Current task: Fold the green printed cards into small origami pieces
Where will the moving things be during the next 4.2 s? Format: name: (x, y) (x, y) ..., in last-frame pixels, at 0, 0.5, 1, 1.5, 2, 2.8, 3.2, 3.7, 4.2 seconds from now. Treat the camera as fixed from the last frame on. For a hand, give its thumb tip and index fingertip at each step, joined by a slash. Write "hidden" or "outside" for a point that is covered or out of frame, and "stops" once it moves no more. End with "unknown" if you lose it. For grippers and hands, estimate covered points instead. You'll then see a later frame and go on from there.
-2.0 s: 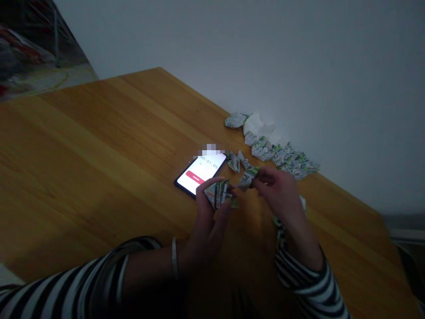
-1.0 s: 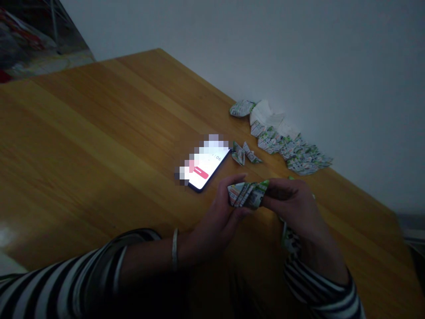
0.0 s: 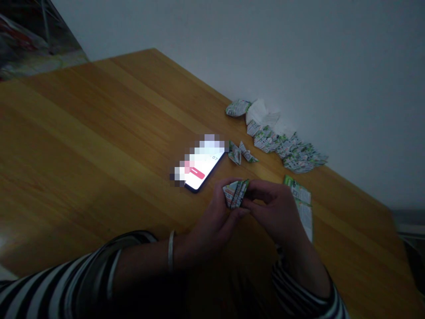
stack of nested origami pieces: (234, 193) (224, 187) (210, 176) (227, 187) (230, 186) (233, 193) (235, 195) (223, 182) (221, 179)
small folded origami piece: (234, 153) (234, 153) (255, 157) (248, 186) (245, 185) (256, 191) (246, 190) hidden hidden
small folded origami piece: (248, 154) (248, 154) (248, 154) (248, 154) (248, 154) (248, 154) (248, 154) (248, 154) (257, 147)
left hand: (244, 207)/(241, 183) (236, 198)/(228, 178) (224, 184)/(220, 170) (238, 200)/(231, 172) (240, 198)/(236, 173) (246, 209)/(241, 178) (246, 209)/(243, 182) (233, 191)/(225, 171) (233, 187)/(224, 169)
right hand: (237, 201)/(228, 192) (242, 155)/(242, 154) (250, 157)/(248, 160) (243, 190)/(245, 190) (246, 195)/(242, 199) (250, 196)/(246, 200) (242, 200)/(236, 207) (259, 149)/(257, 147) (255, 152)/(251, 151)

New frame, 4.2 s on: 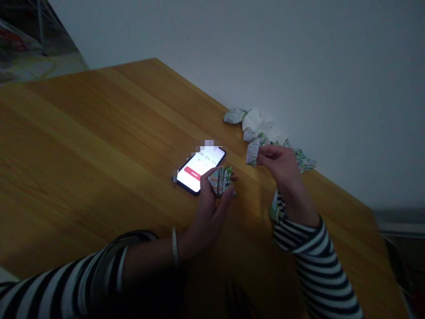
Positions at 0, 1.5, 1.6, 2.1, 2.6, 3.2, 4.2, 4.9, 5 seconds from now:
stack of nested origami pieces: (221, 181) (234, 190) (234, 190) (230, 187) (231, 187) (227, 185) (221, 181) stops
small folded origami piece: (253, 152) (252, 187) (253, 187) (253, 186) (252, 186) (248, 184) (248, 183) (252, 184) (253, 184)
left hand: (232, 188)/(224, 172) (242, 202)/(237, 176) (243, 202)/(237, 177) (241, 201)/(236, 176) (240, 200)/(236, 176) (238, 194)/(233, 174) (239, 190)/(234, 177) stops
right hand: (251, 157)/(248, 156) (243, 190)/(241, 183) (243, 190)/(241, 182) (247, 191)/(244, 184) (246, 193)/(245, 186) (242, 193)/(241, 188) (243, 188)/(237, 186) unknown

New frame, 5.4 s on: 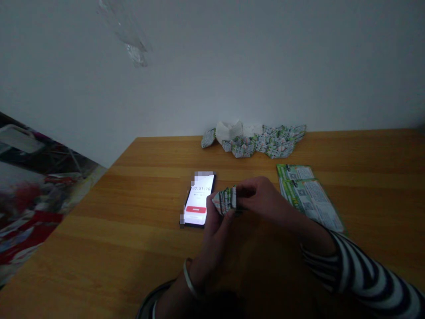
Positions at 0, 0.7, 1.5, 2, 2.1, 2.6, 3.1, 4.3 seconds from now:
stack of nested origami pieces: (222, 200) (223, 198) (225, 182) stops
green printed card: (316, 206) (316, 206) (316, 206) (319, 203) (320, 205) (316, 206) (311, 207) (261, 223)
left hand: (231, 208)/(226, 197) (236, 206)/(224, 190) (244, 215)/(237, 193) (246, 218)/(243, 197) (246, 218)/(244, 198) (246, 220)/(247, 202) (248, 222)/(251, 205) (253, 222)/(265, 216)
right hand: (233, 201)/(226, 199) (236, 197)/(227, 198) (293, 221)/(296, 199) (304, 219)/(301, 196) (302, 220)/(301, 197) (305, 220)/(301, 195) (322, 227)/(312, 193) (279, 219)/(284, 233)

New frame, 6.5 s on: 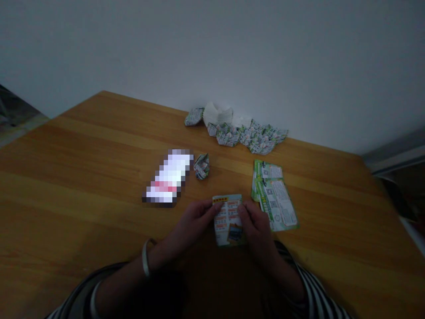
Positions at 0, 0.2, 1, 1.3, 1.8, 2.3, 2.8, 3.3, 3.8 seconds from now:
green printed card: (229, 220) (232, 216) (226, 221) (233, 213) (235, 212) (237, 208) (234, 202) (235, 204) (231, 207)
left hand: (225, 205)/(233, 208) (229, 212)/(236, 216) (220, 200)/(225, 209) (228, 214)/(226, 194) (220, 211)/(229, 203) (223, 216)/(231, 214) (218, 212)/(224, 208) (225, 209)/(222, 211) (224, 205)/(212, 210)
right hand: (240, 207)/(239, 221) (244, 205)/(243, 218) (238, 208)/(238, 222) (246, 203)/(244, 215) (248, 201)/(242, 187) (238, 219)/(239, 207) (243, 216)/(237, 217) (238, 213)/(240, 221) (232, 214)/(235, 223)

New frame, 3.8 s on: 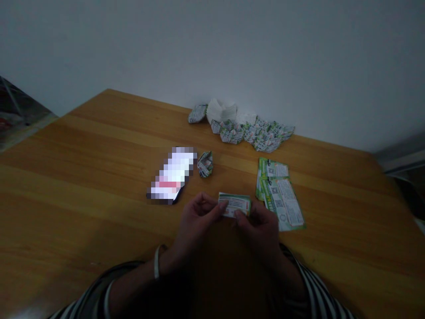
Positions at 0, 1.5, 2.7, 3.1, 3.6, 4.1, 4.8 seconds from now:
green printed card: (234, 206) (237, 225) (241, 213) (234, 217) (238, 214) (230, 231) (228, 248)
left hand: (228, 204)/(216, 208) (234, 210)/(233, 221) (239, 219)/(240, 223) (230, 206)/(231, 220) (235, 211)/(240, 211) (234, 219)/(237, 234) (236, 235)/(225, 250)
right hand: (236, 213)/(239, 222) (237, 211)/(243, 229) (249, 206)/(250, 225) (242, 210)/(246, 228) (246, 208)/(246, 226) (243, 233)/(232, 211) (243, 245)/(234, 231)

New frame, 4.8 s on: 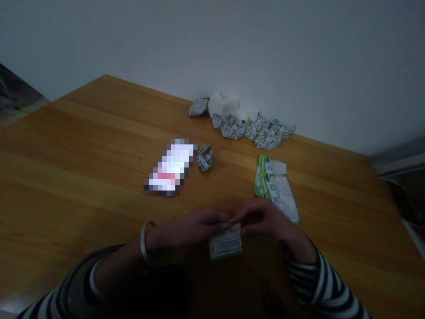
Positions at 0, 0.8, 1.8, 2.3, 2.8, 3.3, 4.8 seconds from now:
green printed card: (225, 241) (230, 231) (230, 226) (231, 231) (230, 224) (234, 217) (241, 192)
left hand: (233, 228)/(222, 243) (236, 231)/(238, 231) (228, 219)/(238, 201) (232, 222)/(235, 230) (229, 213)/(229, 220) (227, 209)/(226, 215) (226, 205)/(228, 202)
right hand: (239, 238)/(232, 225) (233, 221)/(236, 223) (236, 216)/(235, 224) (236, 217)/(241, 229) (231, 210)/(233, 217) (227, 216)/(230, 225) (243, 203)/(246, 204)

